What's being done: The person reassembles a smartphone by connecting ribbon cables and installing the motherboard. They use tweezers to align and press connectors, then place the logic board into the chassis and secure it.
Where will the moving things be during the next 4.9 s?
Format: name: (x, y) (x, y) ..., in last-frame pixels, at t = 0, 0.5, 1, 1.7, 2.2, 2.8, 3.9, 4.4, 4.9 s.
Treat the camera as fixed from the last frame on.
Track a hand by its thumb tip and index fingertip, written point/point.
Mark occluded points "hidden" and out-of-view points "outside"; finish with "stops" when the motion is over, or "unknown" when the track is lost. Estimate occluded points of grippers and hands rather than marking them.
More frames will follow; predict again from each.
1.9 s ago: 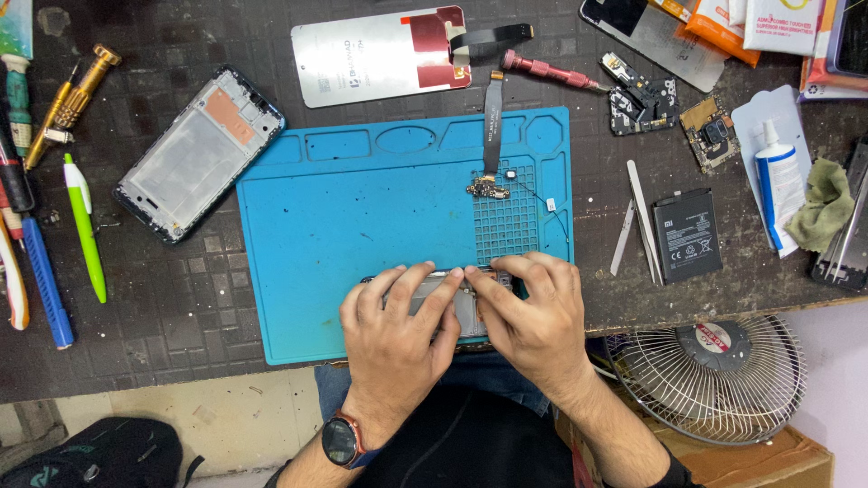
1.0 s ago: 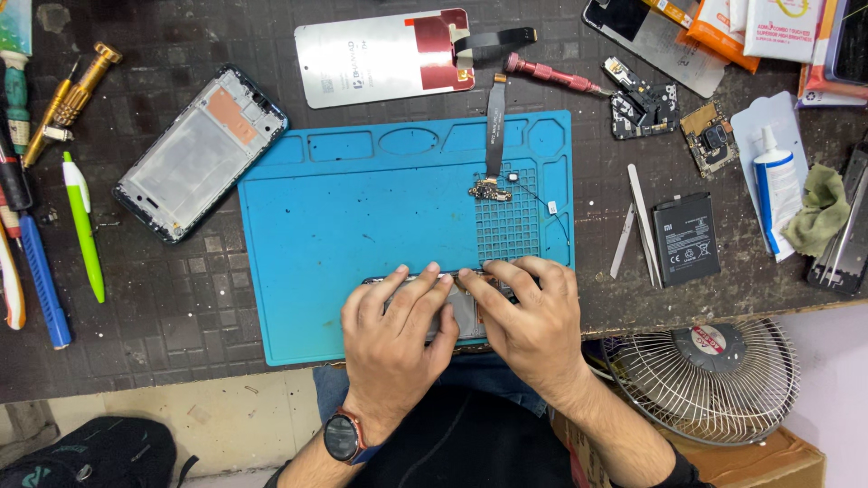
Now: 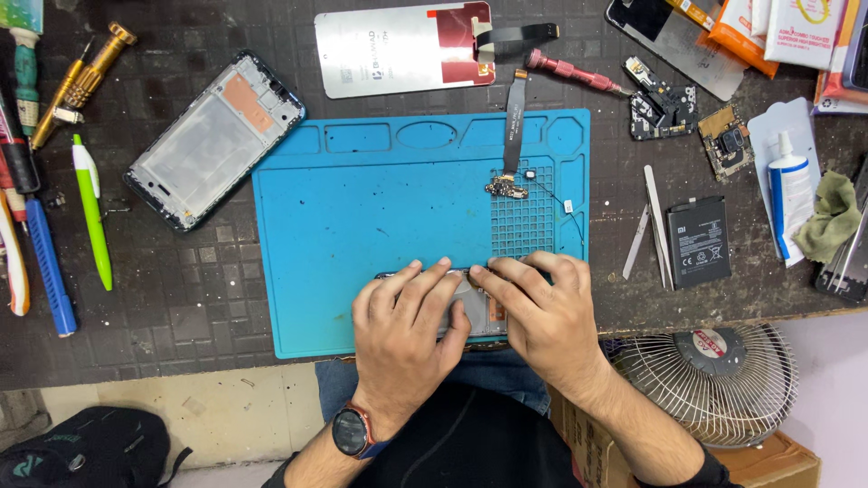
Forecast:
phone chassis frame with flex cable: (453, 306) (451, 304) (452, 304) (457, 309) (449, 308) (374, 280) (337, 246) stops
flat metal cutter blade: (636, 241) (636, 241) (636, 241) (636, 241) (636, 241) (636, 241) (611, 284) (572, 331) (531, 379)
tiny thin black strip: hidden hidden (471, 269) (467, 283) (423, 301) (356, 305) (481, 291) stops
left hand: (457, 302)/(454, 272) (456, 298)/(459, 267) (457, 281)/(454, 266) (451, 295)/(446, 285) (408, 316)/(401, 308) (347, 318)/(335, 312) (467, 307)/(463, 291) (467, 317)/(472, 296) (463, 318)/(473, 294)
right hand: (502, 290)/(479, 269) (514, 292)/(484, 267) (519, 292)/(485, 266) (483, 322)/(529, 275) (476, 359)/(528, 272) (415, 330)/(464, 240) (591, 355)/(611, 317) (651, 381)/(673, 383) (542, 379)/(535, 356)

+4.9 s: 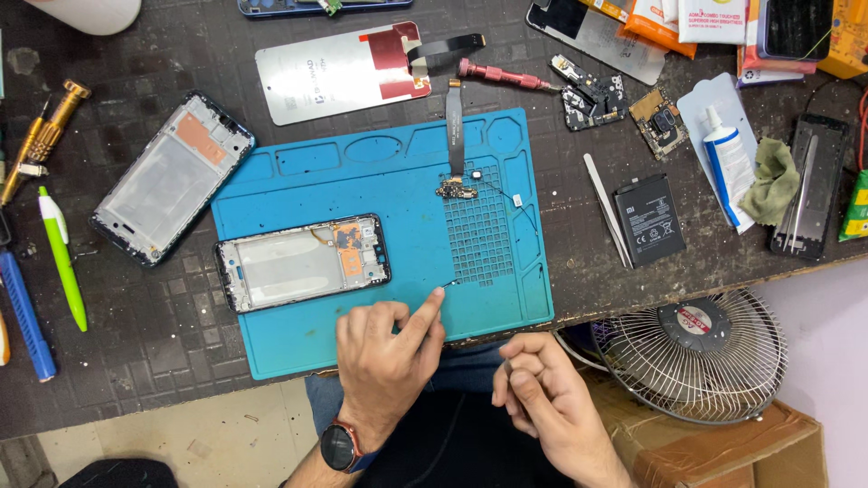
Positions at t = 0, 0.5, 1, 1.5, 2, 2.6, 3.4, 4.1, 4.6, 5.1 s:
left hand: (434, 316)/(438, 290) (434, 313)/(440, 288) (437, 313)/(441, 284) (437, 312)/(439, 282) (435, 313)/(440, 284) (440, 325)/(444, 287) (439, 315)/(441, 285) (438, 316)/(441, 286) (437, 317)/(442, 287) (441, 294)/(429, 276)
right hand: (518, 367)/(510, 346) (480, 315)/(473, 298) (458, 296)/(457, 278) (456, 302)/(458, 281) (454, 302)/(456, 291) (456, 309)/(460, 297) (457, 312)/(459, 301) (458, 312)/(456, 295) (464, 312)/(457, 289) (467, 308)/(461, 291)

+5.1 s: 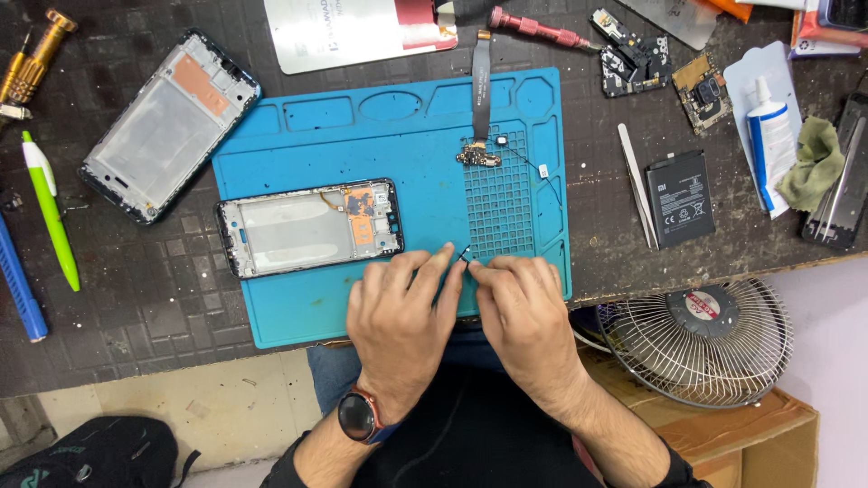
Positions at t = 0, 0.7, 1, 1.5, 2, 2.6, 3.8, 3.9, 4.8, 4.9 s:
tiny thin black strip: (464, 252) (464, 254) (463, 255) (463, 256) (465, 255) (463, 253) (456, 251) (459, 253) (465, 271) (464, 276)
left hand: (457, 268)/(445, 248) (457, 270)/(445, 267) (456, 267)/(444, 264) (458, 266)/(446, 262) (458, 268)/(447, 265) (459, 267)/(448, 262) (460, 269)/(448, 265) (459, 268)/(445, 265) (459, 288)/(450, 277) (461, 292)/(451, 280)
right hand: (482, 282)/(478, 266) (481, 287)/(481, 268) (480, 282)/(480, 263) (479, 281)/(475, 258) (480, 279)/(476, 259) (474, 269)/(474, 251) (470, 265)/(469, 251) (473, 270)/(473, 256) (479, 272)/(468, 251) (472, 277)/(467, 262)

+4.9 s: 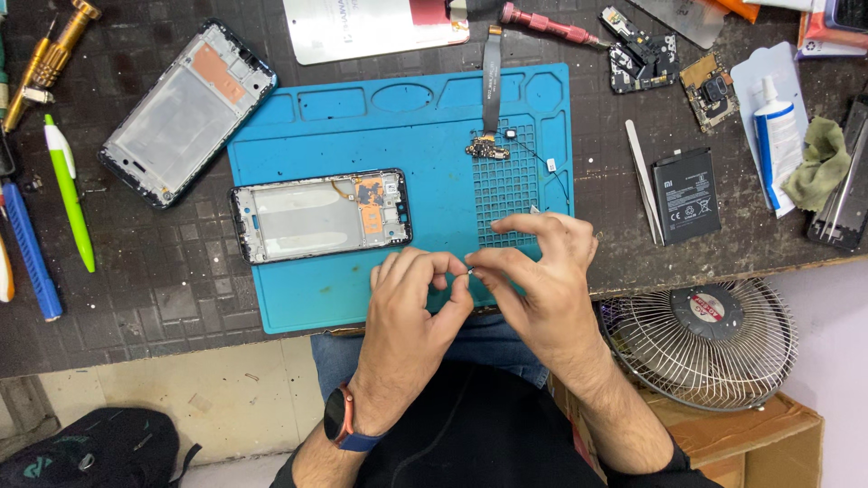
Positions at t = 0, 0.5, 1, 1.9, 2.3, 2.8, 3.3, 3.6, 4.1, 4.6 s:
phone chassis frame with flex cable: (321, 216) (321, 216) (321, 216) (351, 246) (391, 273) stops
tiny thin black strip: (469, 270) (538, 246) (538, 249) (516, 238) (507, 282) (488, 299) (469, 318) (490, 325) (484, 328) (462, 309)
left hand: (466, 286)/(456, 274) (475, 279)/(465, 271) (438, 255)/(408, 216) (372, 289)/(333, 211) (407, 312)/(383, 237) (420, 324)/(400, 244) (464, 331)/(447, 315) (479, 345)/(474, 326) (477, 340)/(467, 330) (455, 323)/(447, 312)
right hand: (477, 272)/(472, 256) (547, 246)/(550, 238) (546, 251)/(551, 244) (522, 257)/(526, 253) (511, 290)/(519, 283) (506, 296)/(497, 280) (498, 316)/(501, 304) (492, 343)/(500, 329) (506, 332)/(515, 297) (471, 316)/(479, 300)

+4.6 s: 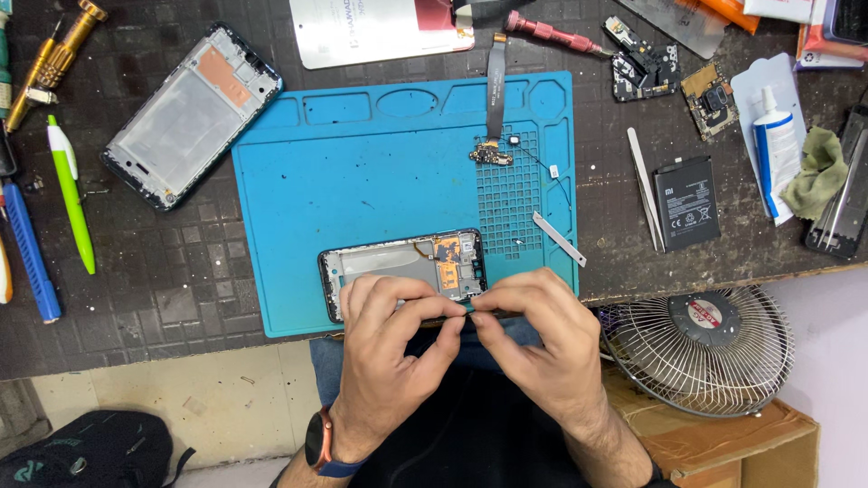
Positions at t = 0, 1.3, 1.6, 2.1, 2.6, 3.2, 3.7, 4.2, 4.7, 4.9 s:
left hand: (460, 323)/(453, 312) (415, 258)/(418, 237) (413, 261)/(418, 240) (411, 264)/(420, 238) (414, 259)/(418, 237) (414, 261)/(411, 238) (412, 259)/(406, 237) (412, 258)/(407, 237) (420, 268)/(405, 234) (425, 310)/(392, 227)
right hand: (476, 316)/(485, 301) (433, 242)/(436, 228) (438, 240)/(439, 227) (445, 250)/(437, 231) (446, 254)/(429, 228) (448, 253)/(428, 235) (459, 253)/(432, 230) (451, 260)/(426, 234) (486, 254)/(445, 231) (499, 249)/(470, 231)

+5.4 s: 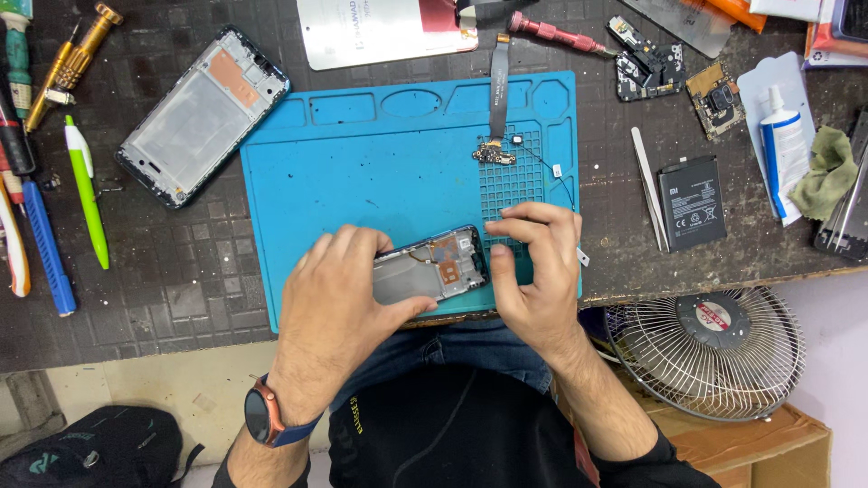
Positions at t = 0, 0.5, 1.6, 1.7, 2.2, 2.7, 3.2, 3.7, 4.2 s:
phone chassis frame with flex cable: (411, 271) (468, 251) (498, 357) (496, 357) (480, 308) (474, 295) stops
left hand: (428, 308)/(382, 251) (465, 269)/(434, 259) (445, 379)/(454, 377) (446, 380)/(456, 377) (450, 339)/(444, 329) (453, 321)/(441, 309) (451, 306)/(442, 298) (445, 312)/(438, 306) (449, 316)/(441, 307)
right hand: (498, 245)/(496, 229) (496, 304)/(505, 256) (514, 317)/(477, 303) (515, 317)/(474, 306) (491, 364)/(520, 317) (473, 328)/(474, 316) (465, 319)/(464, 303) (464, 321)/(470, 309) (464, 325)/(468, 309)

